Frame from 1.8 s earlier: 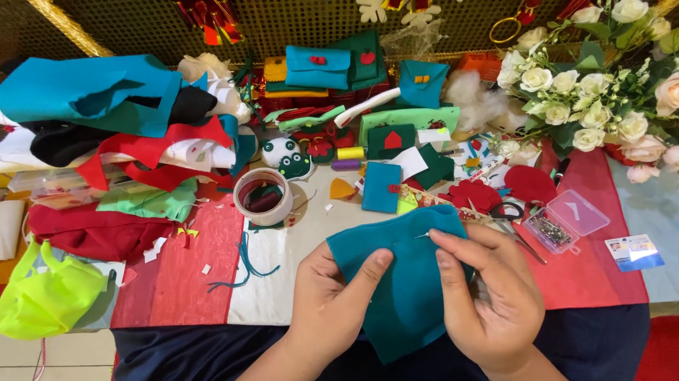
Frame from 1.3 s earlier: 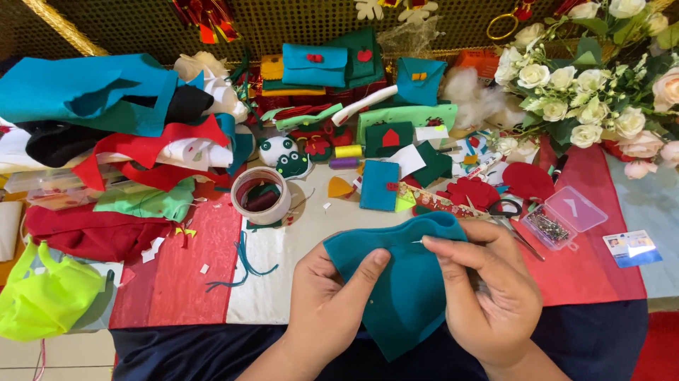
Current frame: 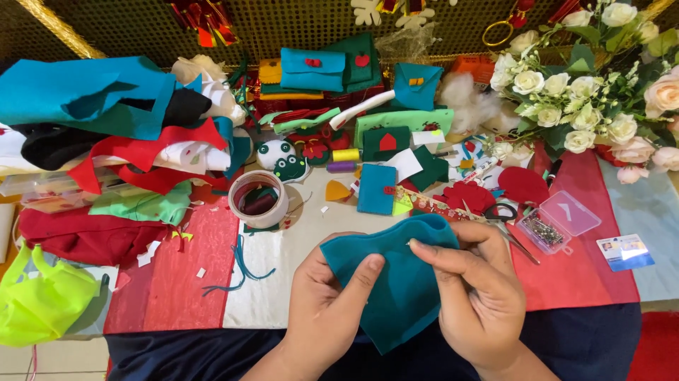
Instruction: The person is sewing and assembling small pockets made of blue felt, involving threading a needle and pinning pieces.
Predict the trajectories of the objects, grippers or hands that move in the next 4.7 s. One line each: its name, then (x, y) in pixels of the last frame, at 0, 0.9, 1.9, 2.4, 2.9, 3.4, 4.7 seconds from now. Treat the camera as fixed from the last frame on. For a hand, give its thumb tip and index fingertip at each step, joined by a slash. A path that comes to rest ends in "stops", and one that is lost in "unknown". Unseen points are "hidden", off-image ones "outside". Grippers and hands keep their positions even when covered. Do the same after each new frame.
folded teal felt piece: (395, 278) (364, 277) (383, 276) (392, 244) (376, 255) (404, 298) (405, 291)
white-headed straight pin: (410, 243) hidden hidden hidden (423, 285) (454, 336) hidden
silver straight pin: hidden hidden hidden (544, 214) (515, 243) (452, 308) (439, 286)
left hand: (377, 264)/(377, 249) (338, 284)/(332, 251) (376, 268)/(388, 235) (372, 239)/(376, 225) (348, 242)/(360, 226) (382, 296)/(392, 240) (402, 319)/(406, 245)
right hand: (428, 261)/(414, 250) (395, 284)/(396, 249) (550, 235)/(548, 223) (556, 230)/(555, 216) (598, 218)/(605, 201) (486, 334)/(545, 309) (454, 309)/(538, 280)

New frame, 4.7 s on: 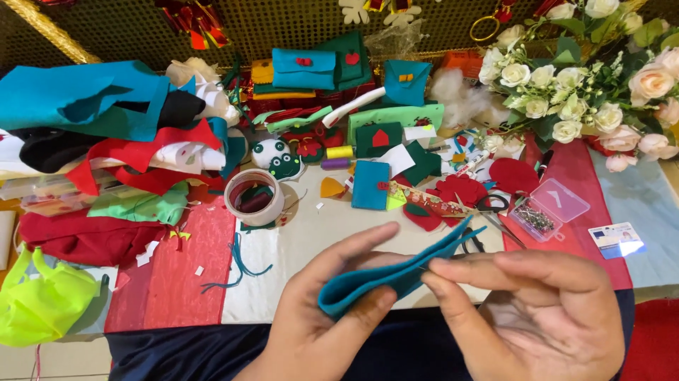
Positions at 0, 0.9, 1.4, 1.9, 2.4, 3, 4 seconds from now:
folded teal felt piece: (390, 275) (391, 289) (388, 295) (387, 301) (383, 302) (374, 284) (373, 281)
silver straight pin: (423, 269) (425, 268) (423, 267) (422, 259) (421, 260) (421, 270) (407, 288)
left hand: (388, 301)/(390, 230) (382, 276)/(389, 271) (373, 272)/(380, 269) (386, 288)/(395, 277) (389, 294)/(395, 280) (387, 312)/(387, 266) (378, 296)/(358, 270)
right hand: (438, 291)/(515, 258) (440, 287)/(507, 292) (441, 289)/(511, 291) (439, 276)/(488, 261) (431, 276)/(467, 264) (431, 277)/(477, 265) (415, 310)/(475, 290)

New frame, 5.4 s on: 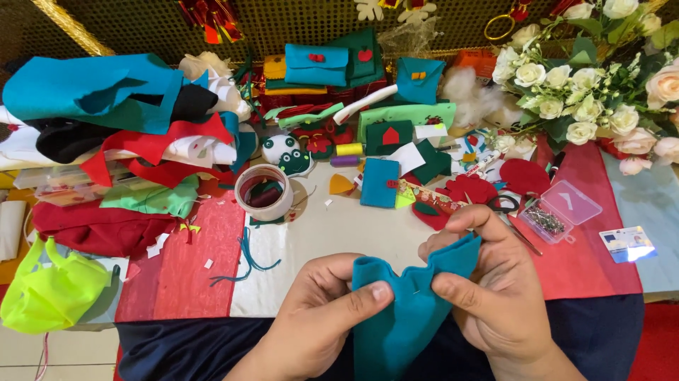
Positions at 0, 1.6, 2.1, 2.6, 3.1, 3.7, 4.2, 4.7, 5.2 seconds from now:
folded teal felt piece: (408, 307) (365, 279) (365, 279) (365, 279) (365, 279) (365, 279) (365, 279) (365, 276) (375, 258)
silver straight pin: (415, 292) (366, 218) (366, 218) (366, 218) (366, 218) hidden hidden (370, 215) (394, 192)
right hand: (436, 285)/(451, 224) (651, 45)/outside unknown

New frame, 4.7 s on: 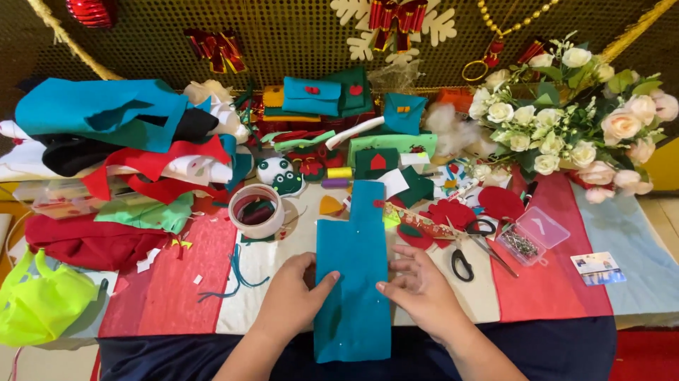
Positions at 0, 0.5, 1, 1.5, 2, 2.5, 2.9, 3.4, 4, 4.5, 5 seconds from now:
folded teal felt piece: (352, 288) (361, 268) (358, 261) (359, 272) stops
white-headed straight pin: hidden hidden (418, 295) hidden hidden hidden hidden (399, 277) stops
silver straight pin: (358, 232) (379, 209) (292, 242) hidden hidden hidden hidden (302, 268) stops
left hand: (334, 277)/(320, 262) (346, 305)/(337, 245) (298, 278)/(290, 244) (316, 291)/(304, 245) (360, 289)/(352, 247) (364, 291)/(348, 245) (308, 267)/(275, 220) (263, 252)/(257, 232) (246, 243)/(199, 217) stops
right hand: (383, 289)/(391, 248) (395, 284)/(396, 251) (428, 287)/(435, 243) (410, 267)/(405, 248) (364, 294)/(366, 249) (367, 296)/(379, 245) (421, 275)/(440, 221) (459, 267)/(461, 255) (417, 272)/(429, 239) (413, 273)/(426, 242) (412, 275)/(434, 245)

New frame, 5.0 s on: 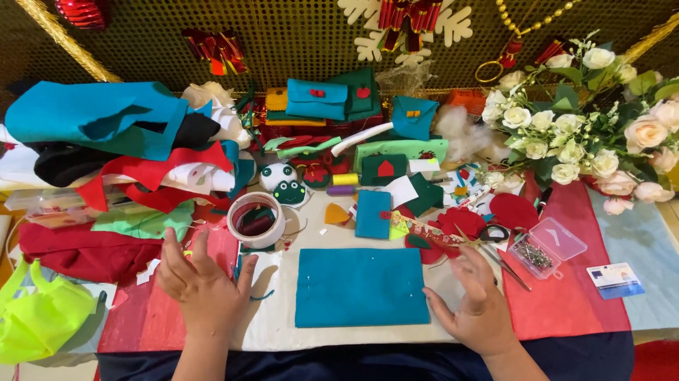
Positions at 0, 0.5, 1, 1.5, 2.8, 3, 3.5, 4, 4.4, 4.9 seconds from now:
teal thread spool: hidden hidden hidden hidden hidden hidden hidden hidden (106, 205) (322, 298)
stack of teal, black, white and red felt sheets: (117, 144) (117, 144) (117, 144) (117, 144) (107, 108) (108, 107) (111, 110) (110, 111) (113, 132) (115, 142)
large clear plastic sewing box: (58, 206) (58, 206) (58, 206) (61, 196) (114, 188) (116, 187) (120, 187) (116, 188) (103, 196) (72, 212)
left hand: (255, 255)/(204, 233) (257, 254)/(205, 231) (256, 257)/(212, 234) (103, 226)/(90, 188) (126, 198)/(109, 181) (121, 198)/(109, 184) (123, 191)/(112, 180) (110, 179)/(93, 180) (86, 210)/(79, 203) (312, 312)/(314, 295)
right hand: (427, 293)/(453, 265) (427, 294)/(453, 265) (426, 295)/(443, 265) (428, 296)/(436, 277) stops

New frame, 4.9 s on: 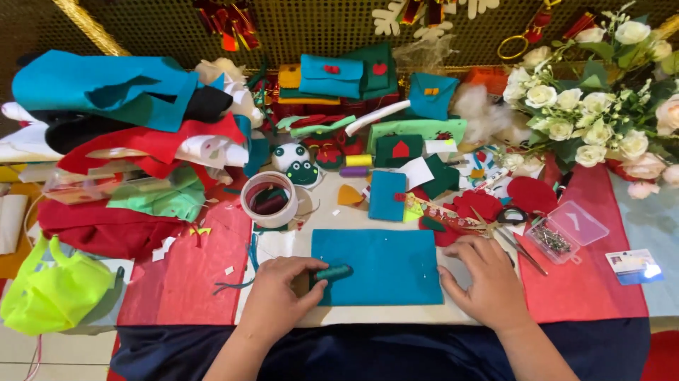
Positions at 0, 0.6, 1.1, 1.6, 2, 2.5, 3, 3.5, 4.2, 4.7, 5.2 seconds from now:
teal thread spool: (332, 273) (330, 277) (330, 277) (332, 277) (387, 321) (401, 336) (396, 310) (428, 264) (423, 261) (415, 261) (415, 262)
left hand: (322, 286)/(324, 269) (261, 267)/(262, 249) (111, 278)/(13, 208) (331, 318)/(310, 248) (366, 326)/(364, 323) (390, 349)/(398, 329) (376, 321)/(367, 320) (336, 265)/(331, 262) (280, 226)/(276, 217) (261, 218)/(260, 215) (228, 187)/(234, 174)
right hand: (442, 271)/(448, 253) (440, 272)/(447, 254) (442, 272)/(448, 255) (339, 289)/(336, 271) (378, 339)/(385, 313) (392, 357)/(403, 329) (392, 325)/(399, 306) (429, 273)/(415, 260) (413, 272)/(407, 259) (405, 272)/(399, 259) (407, 272)/(403, 262)

